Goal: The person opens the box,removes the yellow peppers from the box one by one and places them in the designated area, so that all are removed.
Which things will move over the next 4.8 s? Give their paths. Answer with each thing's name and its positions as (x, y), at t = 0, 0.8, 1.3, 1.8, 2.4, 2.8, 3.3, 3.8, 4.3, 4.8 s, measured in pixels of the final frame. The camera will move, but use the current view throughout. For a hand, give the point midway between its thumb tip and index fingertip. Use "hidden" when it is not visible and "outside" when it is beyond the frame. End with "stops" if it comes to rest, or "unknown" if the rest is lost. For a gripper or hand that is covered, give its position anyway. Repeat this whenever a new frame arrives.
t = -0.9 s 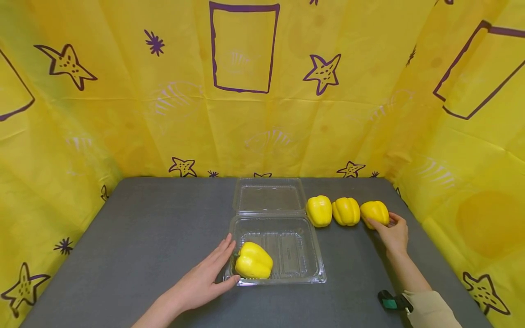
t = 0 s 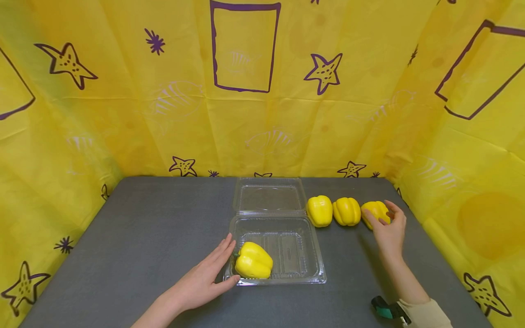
right hand: (376, 206) (336, 209) (312, 216) (293, 227) (276, 238) (269, 246) (264, 250) (260, 254) (257, 256) (255, 260)

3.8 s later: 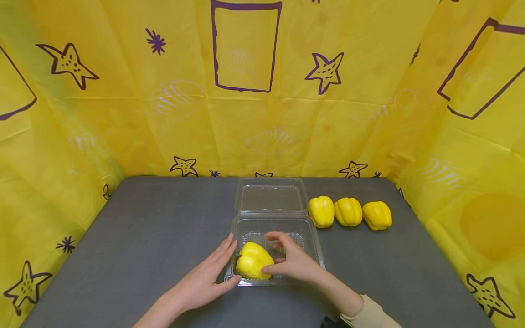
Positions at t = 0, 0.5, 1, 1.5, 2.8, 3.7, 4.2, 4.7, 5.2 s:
yellow bell pepper: (255, 261) (255, 261) (255, 261) (255, 261) (256, 261) (259, 256) (265, 251) (275, 244) (285, 238)
right hand: (261, 254) (258, 256) (256, 260) (254, 263) (254, 263) (259, 258) (265, 253) (277, 246) (286, 241)

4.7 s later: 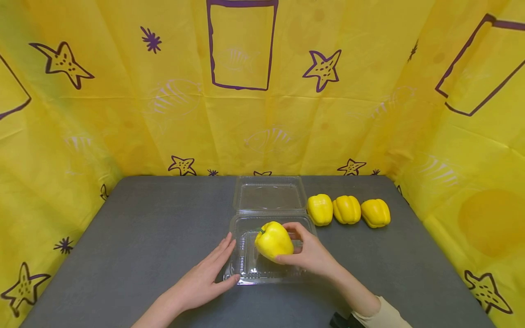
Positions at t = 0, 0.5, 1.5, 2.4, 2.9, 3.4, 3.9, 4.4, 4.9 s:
yellow bell pepper: (274, 242) (283, 237) (309, 228) (330, 225) (336, 229) (342, 230) (351, 229) (363, 226) (377, 222)
right hand: (275, 245) (285, 239) (313, 229) (337, 226) (342, 229) (348, 231) (358, 230) (372, 228) (385, 225)

